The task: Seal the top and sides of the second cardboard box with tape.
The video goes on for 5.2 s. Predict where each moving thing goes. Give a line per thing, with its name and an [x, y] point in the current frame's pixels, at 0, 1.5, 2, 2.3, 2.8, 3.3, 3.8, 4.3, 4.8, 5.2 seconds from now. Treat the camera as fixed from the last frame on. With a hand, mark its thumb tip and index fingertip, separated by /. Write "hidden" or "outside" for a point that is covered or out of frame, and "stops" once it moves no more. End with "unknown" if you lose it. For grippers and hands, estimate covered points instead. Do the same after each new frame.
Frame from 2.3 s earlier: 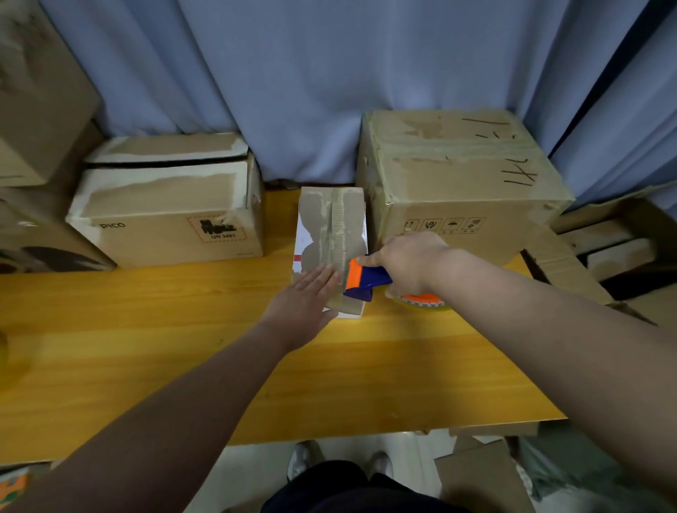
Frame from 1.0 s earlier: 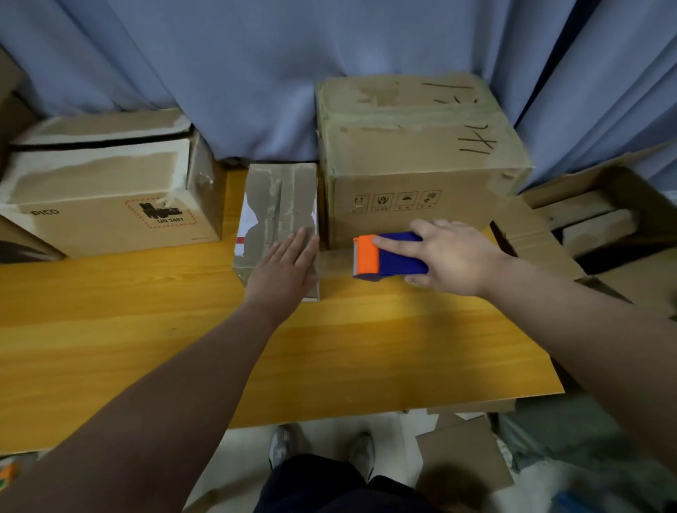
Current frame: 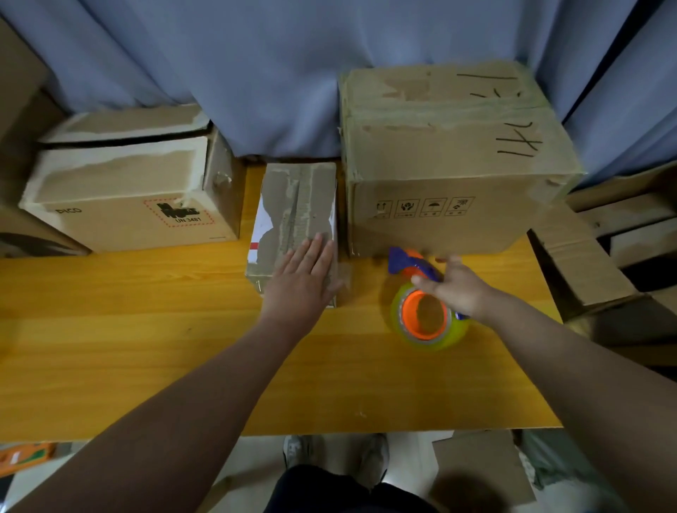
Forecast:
blue and orange tape dispenser: [427, 305] [413, 310] stops
left hand: [340, 274]/[328, 232] [276, 288]/[275, 240] [276, 289]/[270, 242] [279, 290]/[271, 243] [277, 289]/[269, 241] [274, 284]/[270, 240] [251, 292]/[284, 256] [305, 277]/[306, 236] [317, 280]/[317, 237] [254, 285]/[266, 244]
right hand: [411, 274]/[430, 265] [359, 283]/[371, 276] [336, 290]/[344, 281] [358, 279]/[347, 265] [339, 295]/[332, 236] [328, 294]/[311, 241] [339, 294]/[313, 255] [308, 274]/[313, 231] [317, 251]/[335, 234] [320, 249]/[335, 231]

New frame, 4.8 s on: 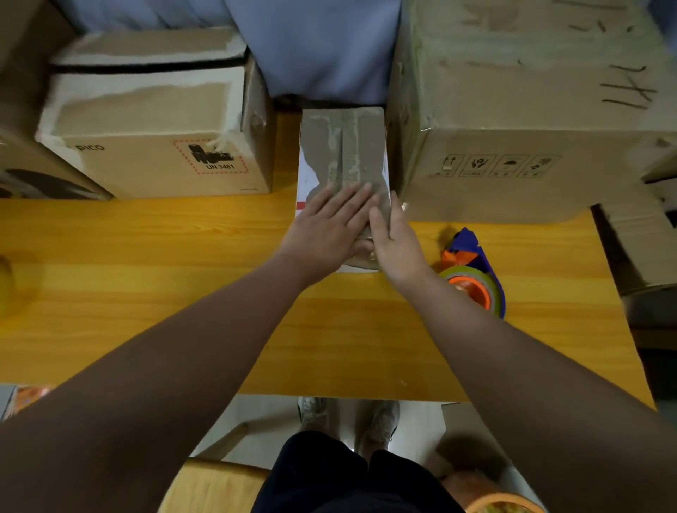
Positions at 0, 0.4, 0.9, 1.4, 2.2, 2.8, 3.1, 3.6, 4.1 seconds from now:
small brown and white cardboard box: [343, 185] [344, 186] [310, 235] [314, 215] [322, 209] [351, 191] [353, 188] [349, 193] [349, 193]
blue and orange tape dispenser: [472, 279] [472, 279] [472, 279] [472, 279] [472, 279] [460, 288] [438, 301] [481, 251] [452, 260]
left hand: [374, 241]/[372, 193] [302, 242]/[319, 197] [316, 272]/[319, 207] [317, 242]/[306, 182] [291, 261]/[304, 205] [346, 243]/[337, 192] [364, 254]/[357, 231] [459, 174]/[449, 235] [408, 223]/[408, 240]
right hand: [372, 209]/[389, 190] [377, 207]/[390, 187] [397, 210]/[427, 212] [364, 224]/[371, 222] [348, 195]/[362, 191] [453, 295]/[492, 243] [445, 295]/[457, 276] [475, 261]/[478, 195] [446, 268]/[446, 192]

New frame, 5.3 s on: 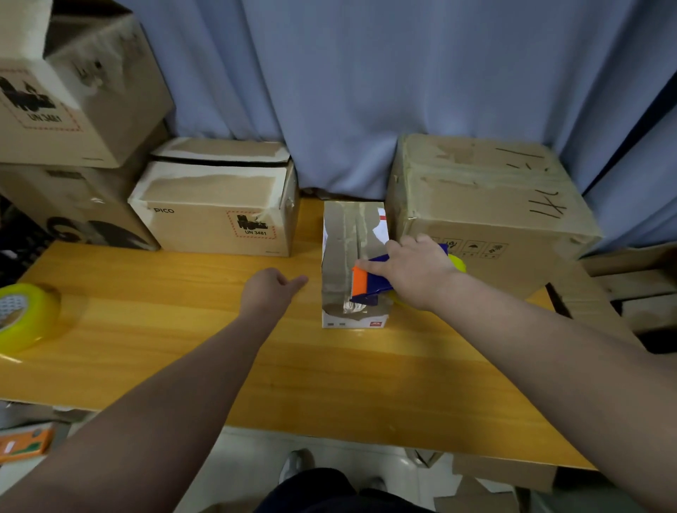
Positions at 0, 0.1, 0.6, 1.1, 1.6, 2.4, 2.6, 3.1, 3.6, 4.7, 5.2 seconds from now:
small brown and white cardboard box: [354, 260] [354, 260] [354, 260] [354, 260] [354, 260] [354, 260] [354, 260] [354, 260] [354, 260] [360, 258] [324, 253]
blue and orange tape dispenser: [400, 275] [397, 275] [387, 275] [386, 274] [386, 275] [388, 277] [389, 276] [387, 274] [389, 275] [438, 283] [388, 283]
left hand: [304, 273]/[285, 291] [305, 274]/[283, 291] [300, 276]/[278, 291] [315, 292]/[292, 307] [316, 293]/[301, 318] [309, 294]/[324, 301] [312, 303]/[309, 285] [334, 308]/[343, 257] [328, 305]/[339, 272] [354, 311]/[352, 268] [335, 306]/[336, 261]
right hand: [388, 268]/[350, 248] [387, 271]/[350, 248] [379, 275]/[343, 251] [381, 278]/[342, 253] [377, 279]/[342, 254] [376, 281]/[343, 254] [376, 281]/[342, 253] [370, 273]/[344, 252] [381, 279]/[345, 255] [426, 283]/[386, 260] [380, 283]/[344, 251]

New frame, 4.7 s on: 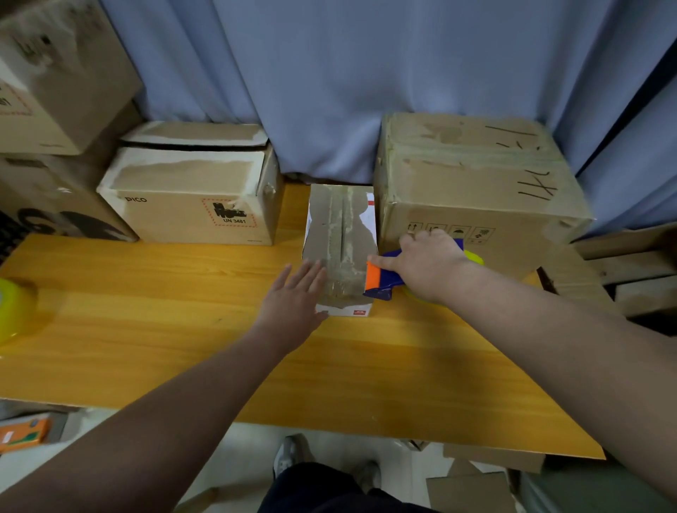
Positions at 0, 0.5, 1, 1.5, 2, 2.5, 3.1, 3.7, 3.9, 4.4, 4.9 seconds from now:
small brown and white cardboard box: [340, 245] [301, 241] [302, 241] [302, 238] [303, 236] [303, 236] [303, 236] [310, 241] stops
blue and orange tape dispenser: [416, 271] [364, 272] [446, 284] [422, 293] [406, 307] [390, 320] [392, 315] stops
left hand: [332, 301]/[329, 256] [312, 296]/[313, 249] [316, 287]/[314, 247] [319, 290]/[315, 254] [332, 281]/[314, 251] [335, 282]/[315, 248] [335, 279]/[316, 243] [291, 290]/[307, 248] [276, 275]/[306, 245] [268, 271]/[293, 248] [269, 269]/[293, 244]
right hand: [406, 271]/[364, 247] [358, 272]/[319, 239] [436, 287]/[402, 239] [432, 298]/[389, 262] [404, 318]/[399, 302] [387, 313]/[400, 298] [342, 296]/[358, 275] [357, 303]/[365, 286] [361, 300]/[366, 281] [335, 311]/[346, 296] [328, 321]/[337, 297]

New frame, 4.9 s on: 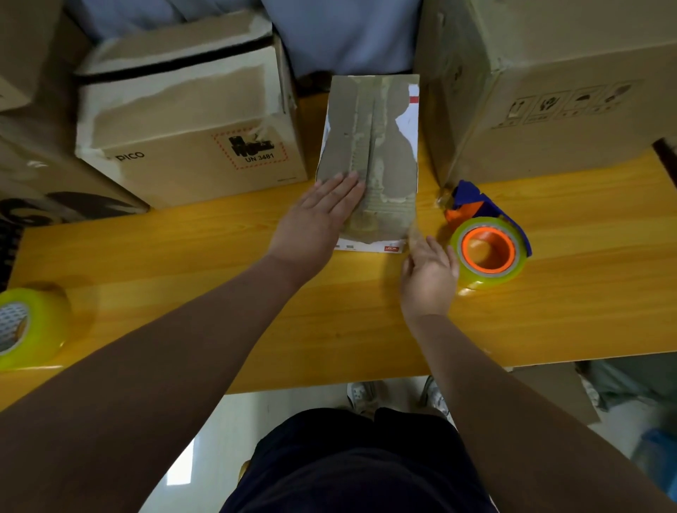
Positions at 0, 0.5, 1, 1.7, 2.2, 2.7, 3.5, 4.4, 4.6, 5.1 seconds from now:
small brown and white cardboard box: [369, 161] [369, 161] [369, 161] [369, 161] [369, 161] [369, 161] [376, 193] [356, 215] [345, 199] [493, 81]
left hand: [332, 209]/[356, 169] [330, 206]/[356, 165] [331, 205]/[358, 164] [348, 232]/[362, 181] [387, 208]/[389, 158] [389, 209]/[384, 175] [409, 261]/[407, 244] [269, 188]/[285, 206] [252, 172]/[262, 172] outside
right hand: [411, 256]/[415, 226] [429, 251]/[412, 207] [384, 232]/[418, 141] [393, 230]/[394, 181] [387, 209]/[397, 150] [401, 175]/[419, 141] [454, 178]/[488, 186] [417, 169]/[435, 153] [400, 153]/[441, 127] outside

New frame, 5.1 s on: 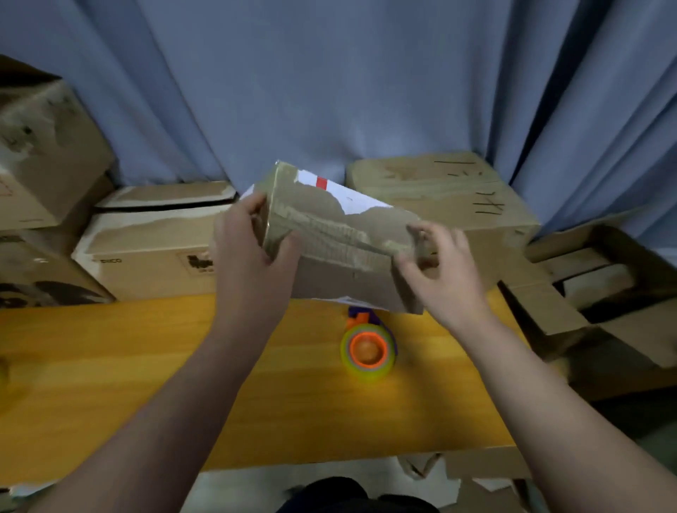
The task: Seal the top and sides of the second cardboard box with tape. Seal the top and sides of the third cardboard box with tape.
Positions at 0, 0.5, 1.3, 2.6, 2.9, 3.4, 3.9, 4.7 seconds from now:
small brown and white cardboard box: [334, 241] [440, 287] [448, 306] [466, 317] stops
medium PICO cardboard box: [159, 243] [159, 243] [159, 243] [170, 245] [176, 267] [202, 290] [243, 300] [238, 298]
left hand: [290, 230]/[272, 197] [449, 264]/[417, 229] [389, 300]/[377, 277] [166, 246]/[163, 221] [195, 259]/[198, 237] [193, 295]/[169, 256] [209, 301]/[217, 281] [256, 346]/[266, 278]
right hand: [399, 252]/[409, 225] [501, 241]/[506, 238] [419, 282]/[411, 273] [193, 246]/[205, 232] [190, 266]/[208, 281] [219, 267]/[237, 237] [265, 281]/[291, 255] [290, 247]/[295, 223]

